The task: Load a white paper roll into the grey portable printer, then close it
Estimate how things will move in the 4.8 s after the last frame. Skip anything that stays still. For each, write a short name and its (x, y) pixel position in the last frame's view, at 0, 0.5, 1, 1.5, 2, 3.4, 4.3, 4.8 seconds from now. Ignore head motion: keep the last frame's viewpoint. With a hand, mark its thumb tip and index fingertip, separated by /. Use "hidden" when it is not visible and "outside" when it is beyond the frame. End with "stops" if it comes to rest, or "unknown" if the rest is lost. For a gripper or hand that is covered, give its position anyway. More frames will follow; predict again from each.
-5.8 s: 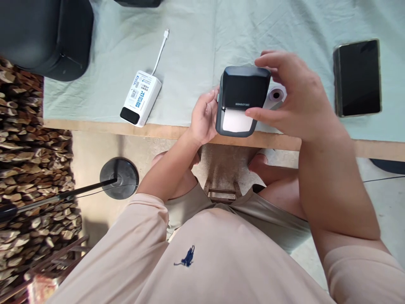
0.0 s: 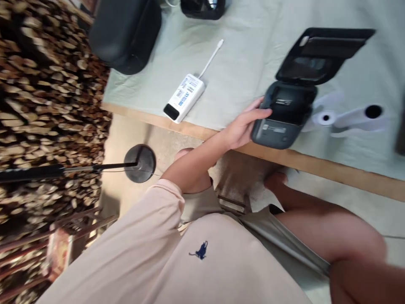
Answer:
thick white paper roll with small core: (323, 118) (321, 117) outside outside (394, 98) (297, 110) (284, 113) (287, 120)
left hand: (274, 107)/(281, 100) (276, 106)/(277, 101) (275, 105)/(276, 102) (274, 105)/(275, 101) (274, 105)/(275, 102) (282, 110)/(280, 103) (283, 117)/(274, 103) (279, 137)/(280, 99)

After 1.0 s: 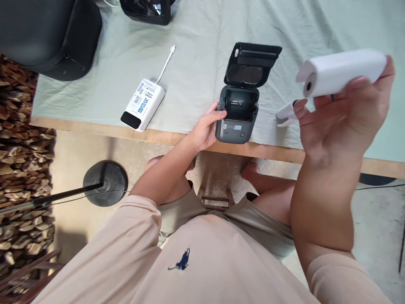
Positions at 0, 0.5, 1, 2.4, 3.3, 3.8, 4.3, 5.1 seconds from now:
thick white paper roll with small core: (342, 73) (320, 83) (304, 97) (247, 111) (237, 114) (241, 120) (238, 132) (238, 133)
left hand: (229, 108)/(231, 104) (229, 108)/(230, 104) (229, 107)/(231, 104) (236, 111)/(235, 105) (238, 117)/(231, 105) (239, 135)/(235, 101) (237, 132)/(231, 96) (225, 103)/(236, 103)
right hand: (340, 85)/(362, 70) (311, 87)/(322, 65) (286, 97)/(286, 80) (248, 114)/(248, 110) (256, 104)/(252, 101) (265, 93)/(274, 53) unknown

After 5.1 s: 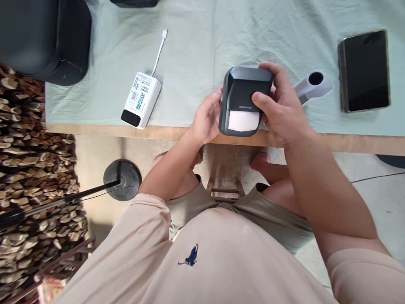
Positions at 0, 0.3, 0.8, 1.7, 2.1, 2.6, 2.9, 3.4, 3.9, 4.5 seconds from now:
thick white paper roll with small core: (243, 121) (244, 121) (245, 120) (250, 100) (255, 103) hidden (342, 56) (366, 53) (356, 64) (356, 64)
thin white paper roll with wide black core: (311, 86) (311, 86) (311, 86) (311, 86) (311, 86) (311, 86) (311, 86) (311, 86) (311, 86) (379, 34)
left hand: (226, 88)/(239, 86) (224, 89)/(235, 75) (221, 92)/(234, 74) (229, 88)/(239, 88) (234, 95)/(238, 79) (228, 87)/(237, 79) (224, 86)/(232, 70) (226, 85)/(233, 70) (228, 85)/(236, 73) (228, 86)/(239, 82)
right hand: (249, 95)/(253, 68) (256, 91)/(256, 64) (252, 104)/(257, 62) (295, 41)/(304, 63) (254, 103)/(251, 95) (281, 86)/(286, 48) unknown

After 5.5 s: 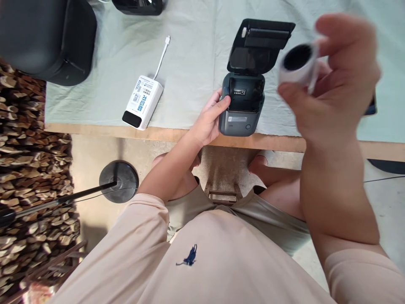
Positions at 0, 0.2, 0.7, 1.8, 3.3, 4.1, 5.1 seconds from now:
thin white paper roll with wide black core: (300, 68) (254, 100) (241, 96) (246, 109) (239, 123) (246, 105) (308, 71)
left hand: (230, 92)/(236, 90) (234, 96)/(237, 90) (230, 93)/(236, 91) (242, 125)/(235, 89) (221, 97)/(233, 84) (231, 99)/(234, 97) (227, 93)/(231, 92)
right hand: (270, 92)/(304, 33) (254, 103)/(249, 98) (248, 93)/(240, 101) unknown

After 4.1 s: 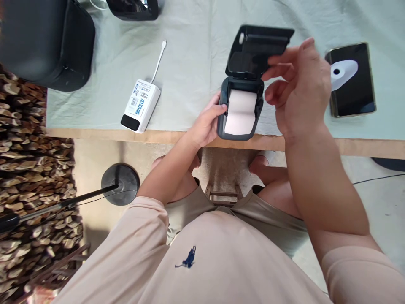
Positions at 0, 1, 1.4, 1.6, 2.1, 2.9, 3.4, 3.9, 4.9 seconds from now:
grey portable printer: (242, 103) (236, 100) (237, 100) (236, 100) (237, 100) (237, 100) (237, 100) (236, 102) (232, 99)
thick white paper roll with small core: (340, 74) (340, 74) (340, 74) (340, 74) (340, 74) (332, 76) (280, 67) (240, 96) (227, 97)
thin white paper roll with wide black core: (242, 106) (300, 71) (283, 88) (271, 92) (272, 94) (265, 93) stops
left hand: (227, 101)/(231, 98) (223, 95)/(228, 94) (223, 95)/(227, 95) (224, 95)/(228, 92) (224, 96)/(229, 90) (225, 96)/(228, 94) (226, 97)/(228, 95) (230, 101)/(229, 96) (225, 92)/(226, 97)
right hand: (309, 16)/(276, 73) (291, 74)/(297, 65) (260, 99)/(268, 92) (261, 105)/(269, 82) (258, 104)/(270, 82) (308, 88)/(352, 62) (272, 103)/(311, 47) (232, 101)/(239, 94) (238, 99)/(232, 112)

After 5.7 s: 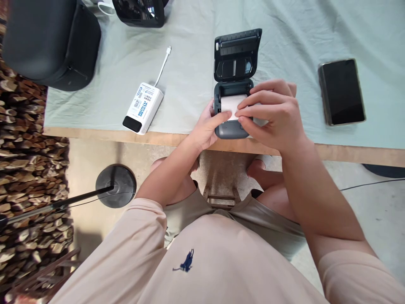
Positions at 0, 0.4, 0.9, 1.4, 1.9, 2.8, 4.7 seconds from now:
thick white paper roll with small core: (232, 106) (239, 112) (239, 113) (237, 123) (234, 129) (237, 126) hidden
left hand: (234, 108)/(229, 102) (239, 124)/(231, 99) (240, 128)/(225, 87) (239, 129)/(222, 87) (231, 104)/(231, 101) (216, 103)/(232, 89) (227, 105)/(232, 101)
right hand: (240, 111)/(236, 121) (273, 86)/(279, 47) (267, 83)/(258, 55) (247, 111)/(239, 111) (240, 114)/(234, 85) (249, 109)/(240, 84) unknown

